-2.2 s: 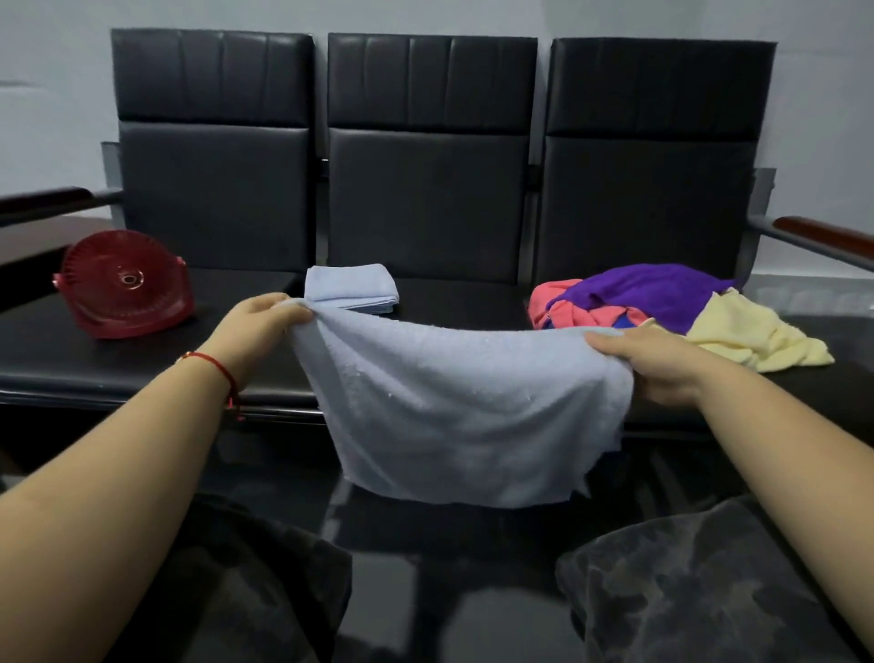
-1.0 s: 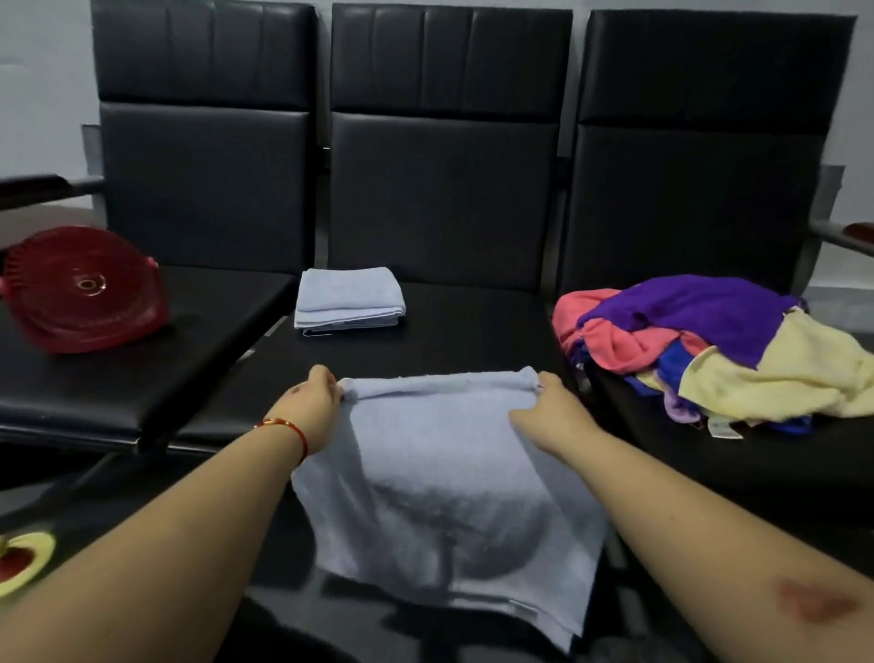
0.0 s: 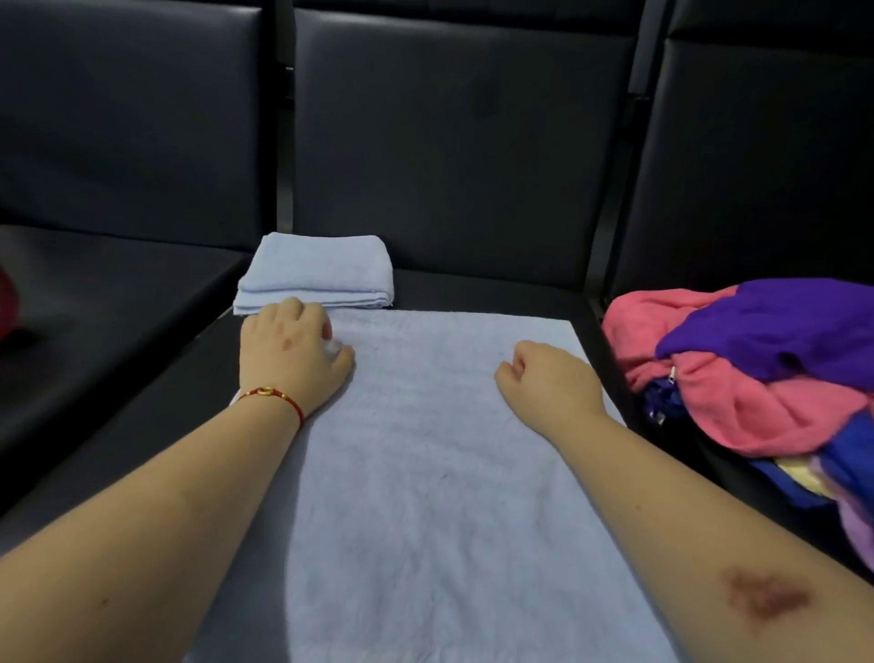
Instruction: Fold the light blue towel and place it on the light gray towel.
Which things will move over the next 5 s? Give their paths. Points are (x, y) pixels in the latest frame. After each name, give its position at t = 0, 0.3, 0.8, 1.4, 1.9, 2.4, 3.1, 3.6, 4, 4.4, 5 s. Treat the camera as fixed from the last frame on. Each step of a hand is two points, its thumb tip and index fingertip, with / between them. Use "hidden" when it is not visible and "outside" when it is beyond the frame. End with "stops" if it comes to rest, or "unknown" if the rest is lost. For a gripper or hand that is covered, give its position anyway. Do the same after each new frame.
light blue towel: (430, 485) (433, 476) (428, 494) (427, 493) (427, 459) (423, 476) (420, 487) (408, 536) (416, 516) (421, 518) (424, 523)
left hand: (348, 338)/(321, 336) (374, 381)/(324, 351) (189, 545)/(160, 498) (364, 560)/(307, 462) (347, 481)/(309, 431) (187, 533)/(153, 519) (172, 505)/(149, 532) (62, 630)/outside (129, 635)/(128, 648) (157, 660)/outside (151, 611)/(153, 635)
right hand: (508, 357)/(528, 378) (472, 413)/(509, 377) (604, 588)/(643, 510) (537, 563)/(573, 476) (530, 503)/(562, 436) (667, 572)/(707, 567) (666, 511)/(676, 557) (692, 551)/(700, 593) (685, 609)/(715, 651) (703, 602)/outside (725, 591)/(751, 645)

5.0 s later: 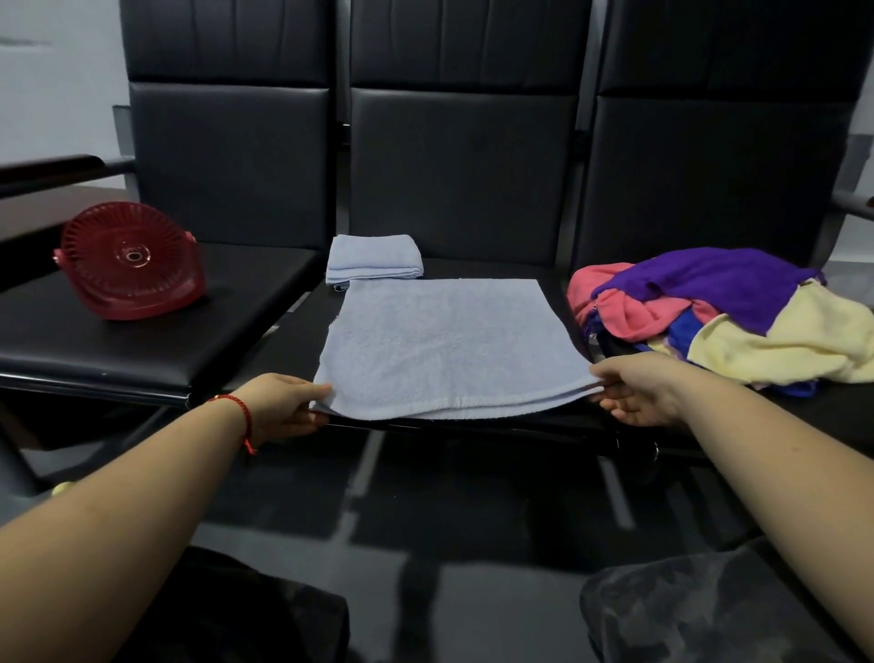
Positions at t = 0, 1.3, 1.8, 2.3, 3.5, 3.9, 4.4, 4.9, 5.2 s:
light blue towel: (451, 347) (504, 362) (469, 389) (462, 379) (456, 352) (454, 357) (472, 365) (415, 373) (416, 373)
left hand: (330, 390)/(332, 401) (268, 166)/(273, 138) (333, 310)/(333, 287) (345, 265)/(350, 260) (334, 367)/(340, 376) (341, 386)/(332, 395) (346, 383)/(345, 385) (354, 383)/(352, 384) (344, 367)/(346, 381)
right hand: (590, 376)/(594, 388) (812, 114)/(821, 101) (605, 310)/(607, 302) (561, 259)/(557, 249) (583, 363)/(579, 366) (580, 376)/(590, 381) (597, 340)/(608, 334) (382, 313)/(390, 307) (375, 341)/(375, 347)

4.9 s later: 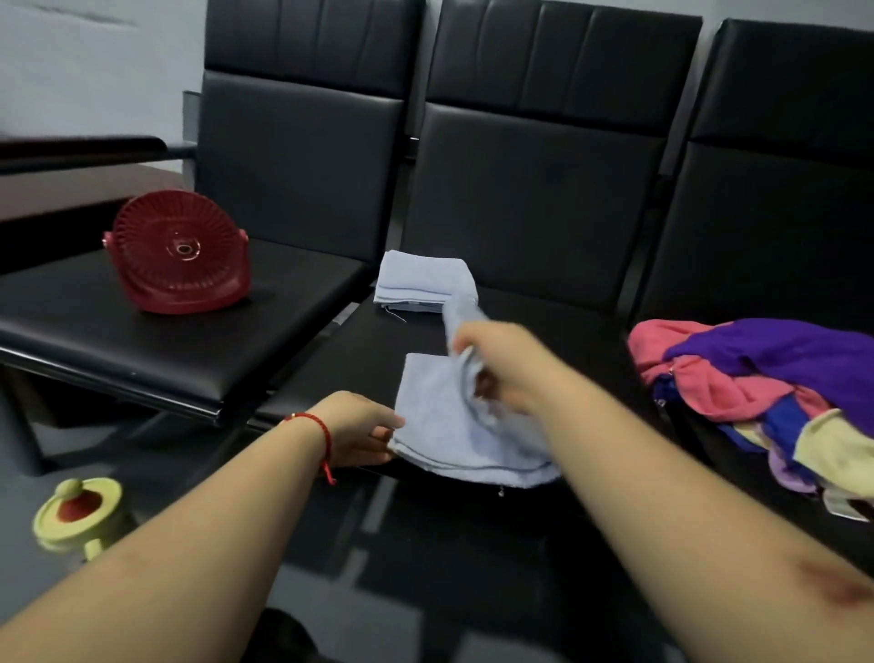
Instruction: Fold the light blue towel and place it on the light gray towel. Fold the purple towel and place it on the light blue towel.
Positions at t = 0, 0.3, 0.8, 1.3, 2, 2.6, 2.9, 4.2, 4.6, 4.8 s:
light blue towel: (462, 417) (459, 415) (465, 417) (462, 401) (436, 249) (432, 273) stops
purple towel: (792, 355) (792, 355) (792, 355) (792, 355) (792, 355) (792, 355) (792, 355) (836, 337) (755, 303) (637, 390)
left hand: (402, 427)/(400, 428) (393, 406)/(395, 424) (402, 420)/(417, 378) (430, 382)/(424, 345) (406, 242)/(407, 211) (412, 260)/(412, 230) (580, 299)/(585, 270) (818, 345)/(803, 339) (634, 239)/(639, 242) (503, 309)/(514, 309)
right hand: (450, 357)/(465, 354) (433, 384)/(430, 389) (511, 415)/(518, 419) (502, 388)/(503, 358) (465, 242)/(474, 219) (479, 282)/(496, 265) (623, 323)/(635, 304) outside outside (837, 248)/(834, 267)

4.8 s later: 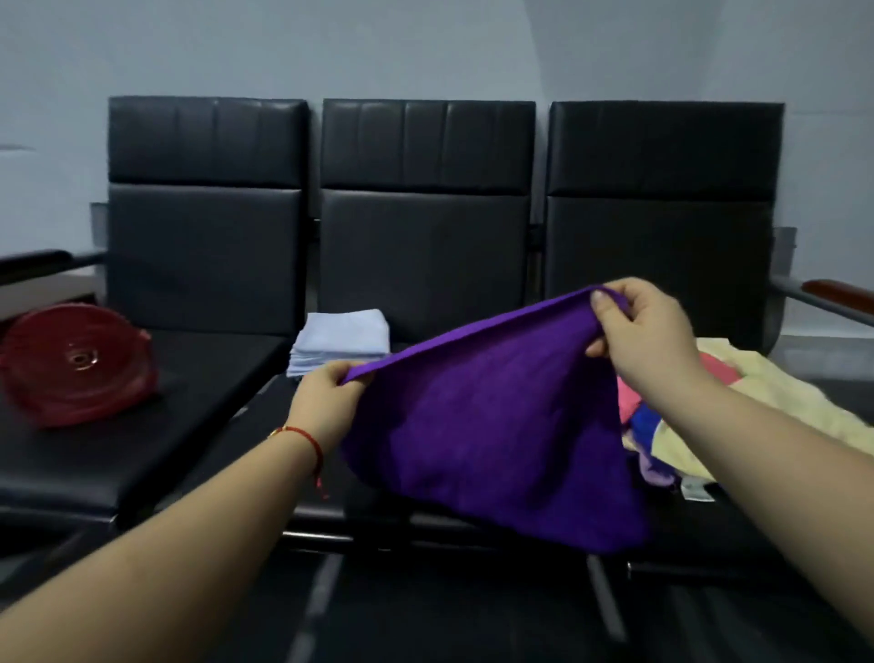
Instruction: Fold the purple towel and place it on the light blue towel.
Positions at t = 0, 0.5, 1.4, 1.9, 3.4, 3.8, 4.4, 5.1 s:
purple towel: (505, 424) (439, 525) (423, 576) (438, 523) (440, 506) (441, 480) (444, 475) (439, 486)
left hand: (368, 374)/(380, 372) (318, 452)/(330, 461) (286, 480)/(280, 495) (325, 413)/(343, 401) (333, 455)/(344, 429) (344, 440)/(320, 414) (316, 455)/(319, 458) (307, 517)/(302, 518)
right hand: (596, 289)/(592, 305) (534, 452)/(523, 470) (558, 484)/(550, 511) (542, 414)/(523, 402) (534, 462)/(529, 432) (533, 446)/(548, 427) (567, 456)/(573, 465) (571, 515)/(574, 518)

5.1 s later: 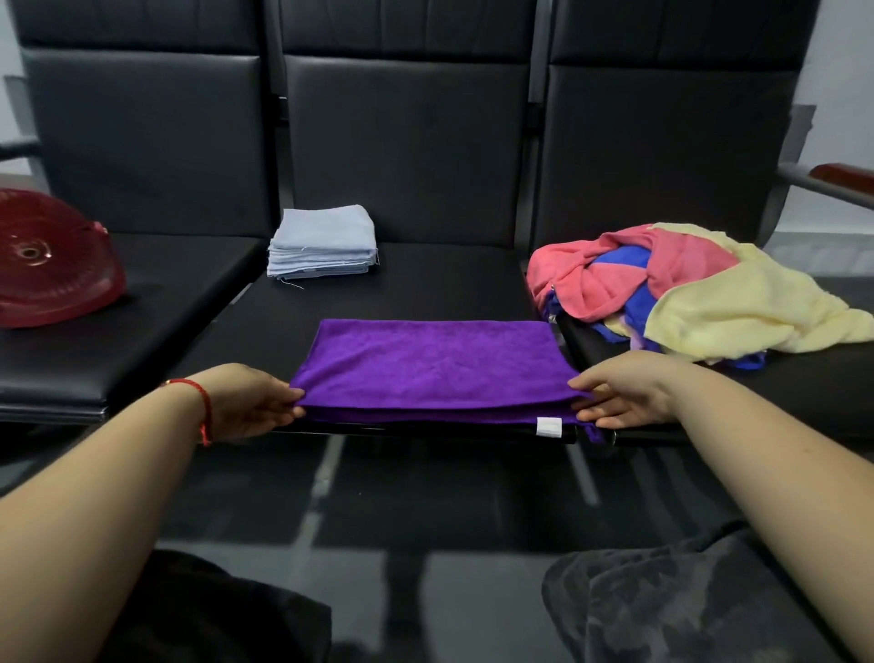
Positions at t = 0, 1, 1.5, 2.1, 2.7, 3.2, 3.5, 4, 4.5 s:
purple towel: (437, 369) (449, 382) (433, 375) (399, 389) (408, 377) (386, 332) (359, 269) (335, 248) (329, 233)
left hand: (306, 399)/(301, 399) (324, 394)/(317, 403) (322, 378)/(331, 382) (316, 343)/(328, 375) (351, 388)/(352, 343) (334, 322)/(333, 283) (313, 251)/(311, 217) (297, 231)/(299, 214) (343, 228)/(334, 203)
right hand: (567, 391)/(569, 393) (555, 380)/(554, 381) (471, 292)/(474, 295) (363, 344)/(369, 341) (437, 354)/(421, 335) (400, 311)/(401, 268) (376, 245)/(381, 210) (348, 233)/(356, 209) (383, 237)/(398, 209)

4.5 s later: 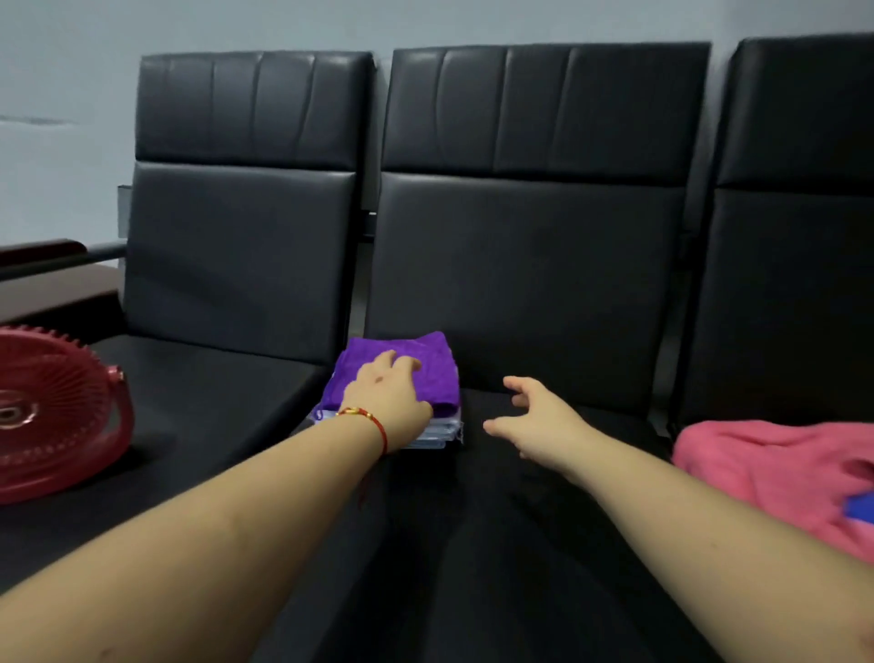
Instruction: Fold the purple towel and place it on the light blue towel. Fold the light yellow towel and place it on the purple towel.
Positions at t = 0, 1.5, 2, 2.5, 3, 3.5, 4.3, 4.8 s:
left hand: (425, 398)/(417, 356) outside unknown
right hand: (482, 421)/(505, 371) outside outside unknown

